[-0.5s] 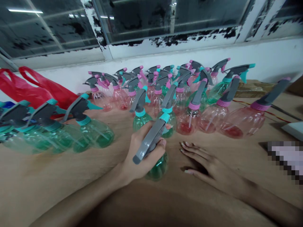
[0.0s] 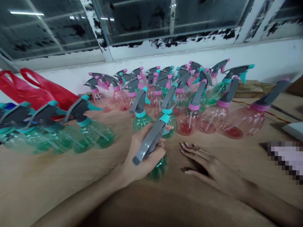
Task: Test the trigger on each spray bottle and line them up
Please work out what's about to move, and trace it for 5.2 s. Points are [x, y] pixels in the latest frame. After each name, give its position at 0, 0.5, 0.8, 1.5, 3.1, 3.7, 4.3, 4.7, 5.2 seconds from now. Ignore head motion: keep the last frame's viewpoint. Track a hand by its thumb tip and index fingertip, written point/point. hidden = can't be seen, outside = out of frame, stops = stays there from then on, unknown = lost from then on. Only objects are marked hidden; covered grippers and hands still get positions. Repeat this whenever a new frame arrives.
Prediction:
left hand: [159, 148]/[169, 130] [160, 147]/[172, 130] [160, 146]/[168, 142] [167, 143]/[174, 127] [165, 143]/[172, 131] [163, 144]/[171, 133] [164, 144]/[172, 130] stops

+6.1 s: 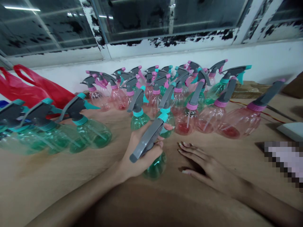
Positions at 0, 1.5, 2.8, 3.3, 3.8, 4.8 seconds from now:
green spray bottle with grey trigger head: [152, 151] [144, 152] [115, 126] stops
green spray bottle with grey trigger head: [139, 118] [139, 118] [132, 123] [131, 122] [127, 126] [136, 161]
left hand: [160, 145]/[170, 131] [151, 141]/[153, 127] [90, 158]/[87, 151] [92, 139]/[81, 130] [84, 150]/[76, 135] [141, 159]/[129, 129]
right hand: [186, 171]/[179, 150] [171, 178]/[167, 152] [108, 137]/[121, 115] [108, 137]/[120, 117] [123, 140]/[133, 132] [139, 163]/[145, 143]

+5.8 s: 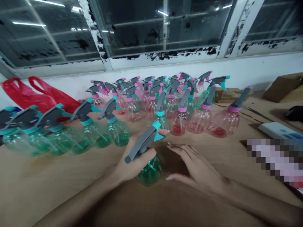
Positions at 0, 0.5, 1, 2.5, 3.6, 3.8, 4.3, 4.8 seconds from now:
green spray bottle with grey trigger head: [148, 159] [150, 152] hidden [149, 150] stops
right hand: [168, 178]/[168, 149] [178, 171]/[173, 154] stops

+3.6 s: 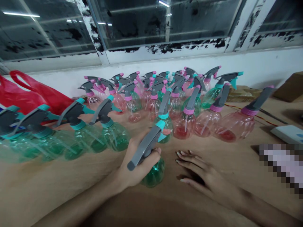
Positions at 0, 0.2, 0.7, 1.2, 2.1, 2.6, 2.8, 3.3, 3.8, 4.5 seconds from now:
left hand: [158, 148]/[167, 139] [159, 148]/[167, 137] [159, 150]/[167, 137] [160, 149]/[168, 135] [159, 149]/[169, 134] [159, 147]/[164, 145] [158, 148]/[168, 143] [157, 148]/[164, 137] [157, 147]/[164, 133] [159, 146]/[165, 133]

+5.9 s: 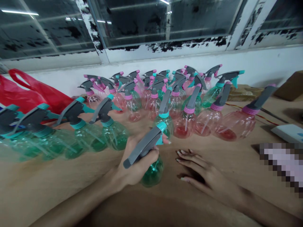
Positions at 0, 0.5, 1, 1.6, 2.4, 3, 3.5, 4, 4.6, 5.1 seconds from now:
green spray bottle with grey trigger head: [149, 161] [150, 159] [150, 159] [150, 159] [150, 159] [150, 158] [150, 158] [150, 159] [138, 151] [138, 132]
left hand: [155, 149]/[167, 141] [158, 147]/[158, 149] [158, 147]/[162, 142] [157, 146]/[163, 140] [158, 147]/[168, 136] [157, 144]/[162, 140] [157, 143]/[159, 142] [157, 141]/[157, 139] [133, 159]/[125, 127] [96, 191]/[104, 182]
right hand: [185, 180]/[177, 161] [186, 180]/[177, 162] [186, 179]/[177, 161] [185, 179]/[177, 160] [186, 179]/[177, 161] [185, 179]/[177, 161] [185, 179]/[177, 159] [181, 184]/[174, 158] [135, 164]/[150, 144] [130, 143]/[148, 127]

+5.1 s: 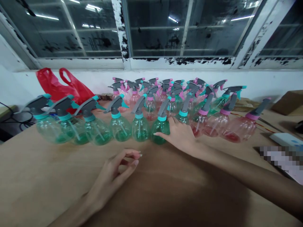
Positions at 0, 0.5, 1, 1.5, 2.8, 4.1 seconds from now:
green spray bottle with grey trigger head: [182, 118] [182, 118] [182, 118] [181, 119] [191, 155] [181, 146]
left hand: [137, 161]/[140, 157] [151, 161]/[154, 158] [174, 146]/[174, 143] [171, 140]/[171, 138] [211, 151]/[202, 129] [188, 138]/[195, 129]
right hand: [156, 132]/[167, 122] [160, 133]/[169, 118] [184, 123]/[189, 112] [177, 124]/[184, 115] [184, 184]/[181, 153] [197, 163]/[190, 145]

